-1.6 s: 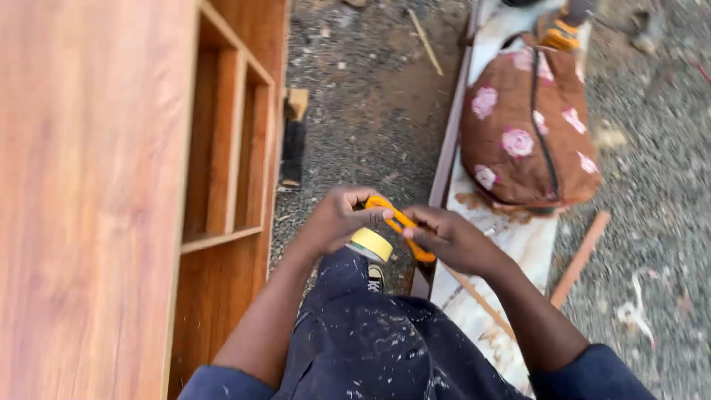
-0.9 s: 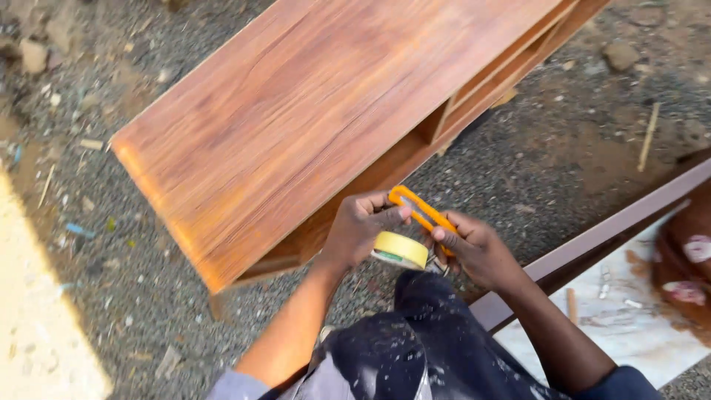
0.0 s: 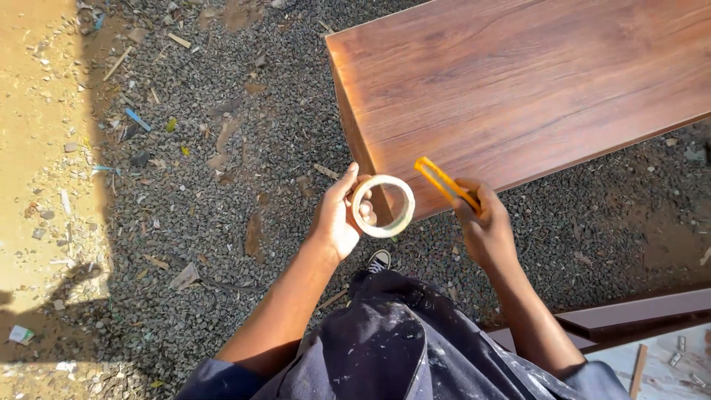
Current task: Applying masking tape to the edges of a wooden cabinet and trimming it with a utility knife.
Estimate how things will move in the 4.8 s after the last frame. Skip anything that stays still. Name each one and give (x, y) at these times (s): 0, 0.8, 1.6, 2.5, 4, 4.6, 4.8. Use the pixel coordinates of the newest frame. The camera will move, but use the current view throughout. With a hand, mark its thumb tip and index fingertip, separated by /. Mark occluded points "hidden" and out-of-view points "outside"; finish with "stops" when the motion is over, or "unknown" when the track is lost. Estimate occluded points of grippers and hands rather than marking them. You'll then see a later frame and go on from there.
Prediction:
roll of yellow masking tape: (383, 206) (361, 93) (327, 102) (322, 111) (374, 151) (384, 158) (385, 156)
orange utility knife: (449, 186) (471, 123) stops
left hand: (355, 166)/(369, 181) (352, 83)/(366, 72) (307, 91)/(311, 88) (307, 94)/(317, 95) (343, 23)/(337, 21) stops
right hand: (456, 199)/(458, 182) (340, 119)/(357, 117) (303, 126)/(317, 123) (303, 127)/(324, 113) (363, 126)/(368, 142) (367, 135)/(375, 150) (367, 135)/(376, 149)

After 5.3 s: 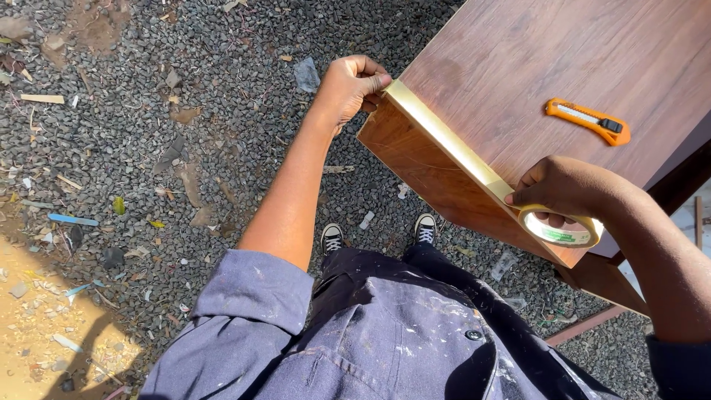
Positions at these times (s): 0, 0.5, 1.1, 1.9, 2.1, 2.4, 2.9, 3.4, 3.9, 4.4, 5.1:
roll of yellow masking tape: (560, 226) (559, 223) (595, 264) (599, 281) (602, 279) (603, 278) (602, 279) (599, 279) (615, 287) (608, 289) (600, 285)
left hand: (389, 78)/(386, 80) (408, 95)/(396, 92) (406, 94)/(398, 92) (443, 144)/(437, 144) (450, 146)/(444, 147) (456, 127)/(450, 129) (446, 119)/(417, 101) (482, 148)/(397, 134) (445, 125)/(416, 129) (600, 256)/(523, 225) (613, 270)/(528, 227)
right hand: (511, 202)/(529, 215) (509, 199)/(531, 211) (606, 265)/(581, 238) (606, 277)/(595, 261) (607, 278)/(595, 262) (606, 280)/(596, 264) (607, 286)/(595, 267) (606, 286)/(593, 267) (604, 281)/(597, 259) (608, 277)/(593, 274) (598, 271)/(588, 271)

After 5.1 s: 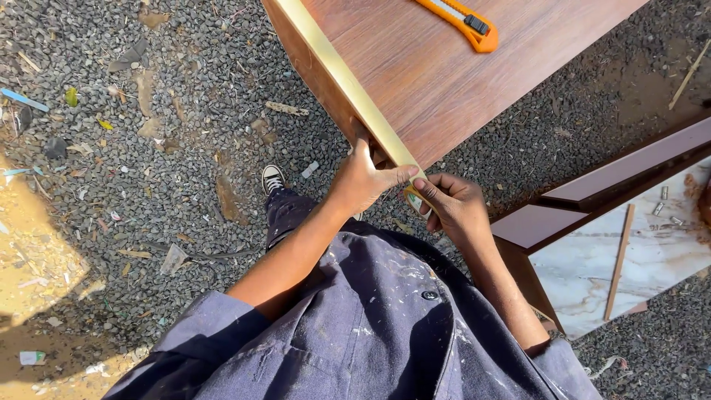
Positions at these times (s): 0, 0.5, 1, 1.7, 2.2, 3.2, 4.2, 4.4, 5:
roll of yellow masking tape: (420, 201) (418, 202) (419, 208) (417, 206) (435, 204) (453, 206) (444, 181) (446, 182) (450, 184)
orange utility knife: (458, 17) (458, 17) (458, 17) (458, 17) (458, 17) (494, 142) (465, 151) stops
left hand: (417, 169)/(366, 128) (418, 176)/(370, 129) (427, 168)/(373, 119) (423, 177)/(391, 184) (428, 174)/(407, 180) (436, 181)/(427, 177) (437, 177)/(435, 172) stops
right hand: (415, 180)/(416, 188) (420, 173)/(414, 178) (420, 172)/(414, 178) (419, 181)/(423, 169) (437, 195)/(433, 184) (502, 142)/(506, 143) (491, 137)/(456, 145) stops

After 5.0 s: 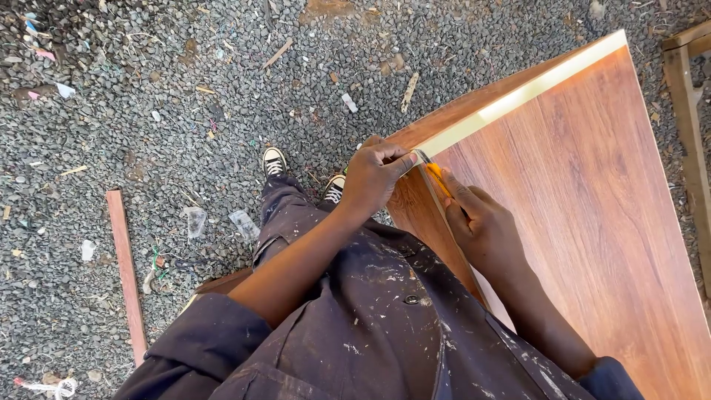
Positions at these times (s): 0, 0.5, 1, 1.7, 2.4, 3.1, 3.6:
roll of yellow masking tape: (404, 169) (404, 170) (401, 171) (370, 173) (377, 160) (341, 104) (396, 79)
orange utility knife: (441, 181) (445, 185) (445, 194) (505, 209) (523, 218) (543, 241) (543, 241)
left hand: (412, 157)/(413, 158) (412, 157)/(411, 155) (412, 158)/(411, 156) (381, 153)/(378, 152) (389, 140)/(381, 131) (358, 92)/(363, 81) (421, 56)/(421, 58)
right hand: (455, 204)/(449, 171) (461, 208)/(450, 175) (461, 217)/(454, 183) (512, 211)/(509, 206) (535, 222)/(527, 219) (373, 132)/(397, 113) (359, 87)/(377, 89)

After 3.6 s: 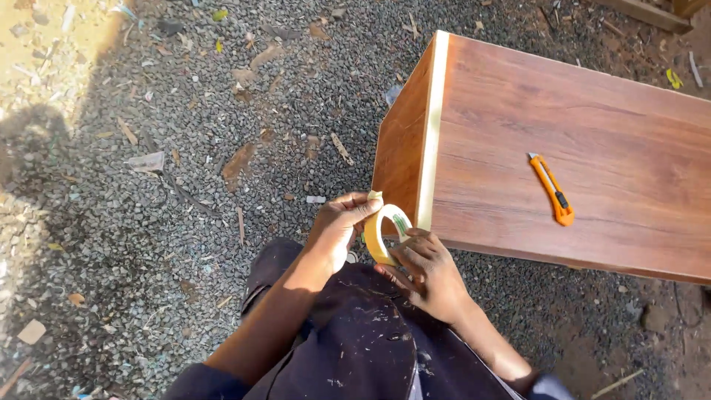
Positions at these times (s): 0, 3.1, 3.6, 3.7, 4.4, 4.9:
left hand: (383, 205)/(380, 200) (417, 24)/(423, 24) (413, 27)/(421, 26) (415, 26)/(421, 24) (417, 25)/(422, 23) (423, 27)/(429, 23)
right hand: (377, 267)/(388, 258) (426, 167)/(441, 145) (418, 164)/(430, 147) unknown

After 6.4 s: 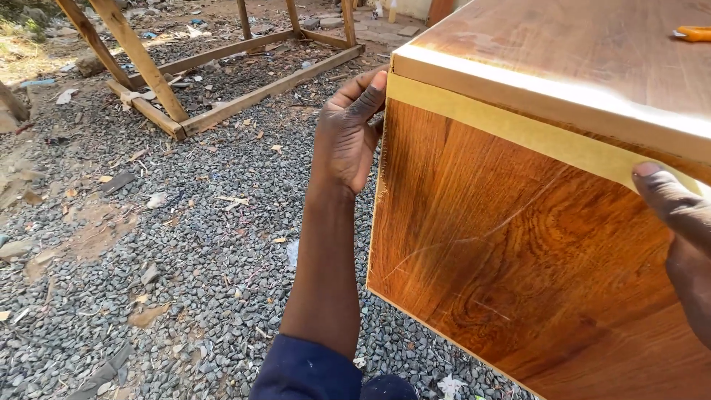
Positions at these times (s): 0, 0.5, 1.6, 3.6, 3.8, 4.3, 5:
roll of yellow masking tape: (702, 191) outside outside hidden hidden hidden outside
left hand: (381, 84)/(390, 72) (504, 135)/(377, 84) (573, 131)/(458, 97) (613, 155)/(483, 105) (625, 152)/(485, 101) (658, 156)/(500, 110) outside/(574, 114)
right hand: (675, 219)/(641, 169) (687, 252)/(633, 171) outside unknown

